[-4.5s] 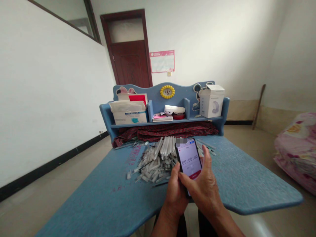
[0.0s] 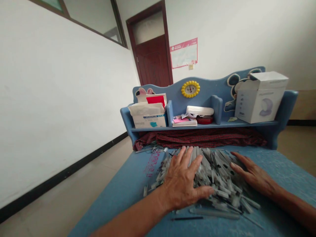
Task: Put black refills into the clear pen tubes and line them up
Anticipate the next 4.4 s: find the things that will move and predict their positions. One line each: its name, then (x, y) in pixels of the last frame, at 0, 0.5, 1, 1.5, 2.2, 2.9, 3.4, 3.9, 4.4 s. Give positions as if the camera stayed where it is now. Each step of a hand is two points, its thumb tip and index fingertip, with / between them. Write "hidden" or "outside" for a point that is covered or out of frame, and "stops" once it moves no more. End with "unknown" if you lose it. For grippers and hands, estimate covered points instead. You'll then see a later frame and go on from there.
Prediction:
pile of clear pen tubes, caps and refills: (203, 176) (197, 174) (196, 176) (191, 176) (188, 176) (181, 178) (180, 178) (183, 175) (179, 171)
left hand: (215, 196)/(202, 158) (223, 200)/(212, 162) unknown
right hand: (231, 163)/(231, 152) (218, 163)/(219, 152) (211, 163)/(211, 153) (206, 161)/(207, 152) (203, 160)/(205, 151) (202, 159)/(204, 152) (198, 158)/(200, 150) (198, 158)/(201, 150) (200, 154)/(202, 147)

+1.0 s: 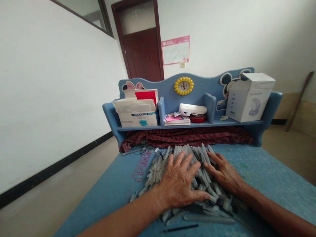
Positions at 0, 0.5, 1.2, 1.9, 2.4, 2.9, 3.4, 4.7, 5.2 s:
pile of clear pen tubes, caps and refills: (190, 179) (186, 180) (182, 180) (174, 181) (173, 181) (176, 178) (172, 175) (174, 177) (177, 176)
right hand: (206, 164)/(205, 153) (201, 163)/(200, 152) (197, 161)/(198, 151) (196, 161)/(197, 152) (192, 160)/(194, 151) (192, 159)/(194, 150) (194, 155)/(195, 148) (210, 143)/(208, 154) (215, 143)/(213, 153)

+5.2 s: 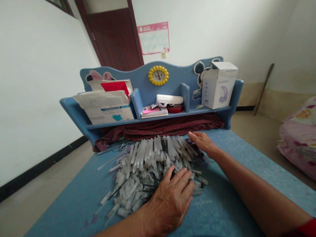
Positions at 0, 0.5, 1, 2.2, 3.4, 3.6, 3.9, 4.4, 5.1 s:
left hand: (192, 199)/(197, 187) (191, 199)/(194, 186) (189, 199)/(193, 186) (189, 197)/(193, 185) (188, 198)/(190, 183) (188, 198)/(190, 184) (189, 199)/(190, 185) (191, 205)/(193, 191) (189, 204)/(194, 191)
right hand: (189, 132)/(189, 141) (194, 143)/(202, 150) (198, 142)/(201, 144) (199, 149)/(202, 157) (200, 174)/(202, 174) (197, 162)/(201, 163) (196, 152)/(198, 154) (189, 151)/(187, 153) (203, 142)/(202, 146)

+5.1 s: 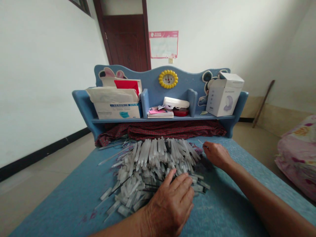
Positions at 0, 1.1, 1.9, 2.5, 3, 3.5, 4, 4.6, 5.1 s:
clear pen tube: hidden (198, 144) (203, 140) (175, 163) (174, 182) (179, 194) (180, 194) (181, 194) (181, 188)
black pen refill: (201, 143) hidden (213, 140) (211, 140) (210, 140) (213, 146) (209, 149) (184, 185) hidden
left hand: (192, 206)/(197, 193) (192, 207)/(196, 195) (191, 204)/(196, 192) (179, 163)/(181, 159) (182, 166)/(183, 176) (191, 182)/(187, 195) (192, 185)/(185, 199) (193, 186)/(189, 199) (191, 180)/(191, 188)
right hand: (206, 147)/(204, 151) (199, 148)/(204, 154) (206, 145)/(211, 150) (186, 175)/(190, 178) (205, 139)/(203, 151) (212, 134)/(201, 143) (208, 137)/(198, 148) (190, 159)/(179, 168) (205, 142)/(203, 147)

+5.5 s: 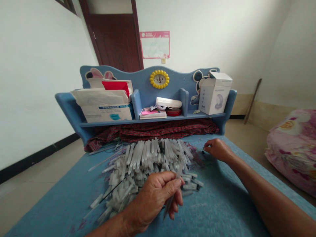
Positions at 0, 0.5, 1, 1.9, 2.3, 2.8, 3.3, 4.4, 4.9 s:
small black pen end plug: (203, 152) (197, 156) (187, 162) (186, 167) (186, 167) (188, 170) (189, 177) hidden hidden
left hand: (185, 181)/(184, 193) (186, 183)/(183, 196) (186, 185)/(181, 198) (185, 185)/(182, 197) (185, 186)/(183, 198) (185, 189)/(179, 202) (184, 193)/(176, 206) (184, 191)/(178, 201) (183, 193)/(177, 200)
right hand: (205, 149)/(204, 150) (202, 152)/(201, 154) (189, 164)/(189, 161) (187, 167)/(186, 165) (188, 171)/(186, 167) (189, 177)/(186, 171) (188, 180)/(191, 183) (185, 172)/(193, 182) (183, 176)/(192, 184)

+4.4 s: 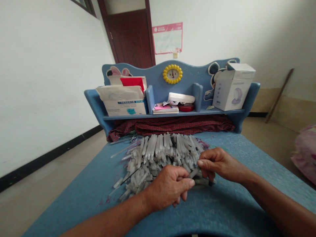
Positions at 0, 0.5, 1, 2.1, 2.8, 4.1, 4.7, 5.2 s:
clear pen tube: (187, 182) (187, 182) (184, 191) (187, 185) (189, 178) (201, 166) stops
left hand: (196, 182)/(190, 190) (195, 185)/(189, 190) (193, 182)/(193, 192) (194, 185)/(192, 188) (195, 181)/(191, 182) (129, 193)/(137, 193) (132, 190)/(136, 191) (134, 188)/(133, 193)
right hand: (197, 165)/(205, 175) (196, 169)/(204, 177) (195, 166)/(206, 177) (197, 161)/(207, 173) (199, 169)/(195, 164) (203, 160)/(205, 161) (202, 160)/(203, 161) (203, 163)/(203, 163)

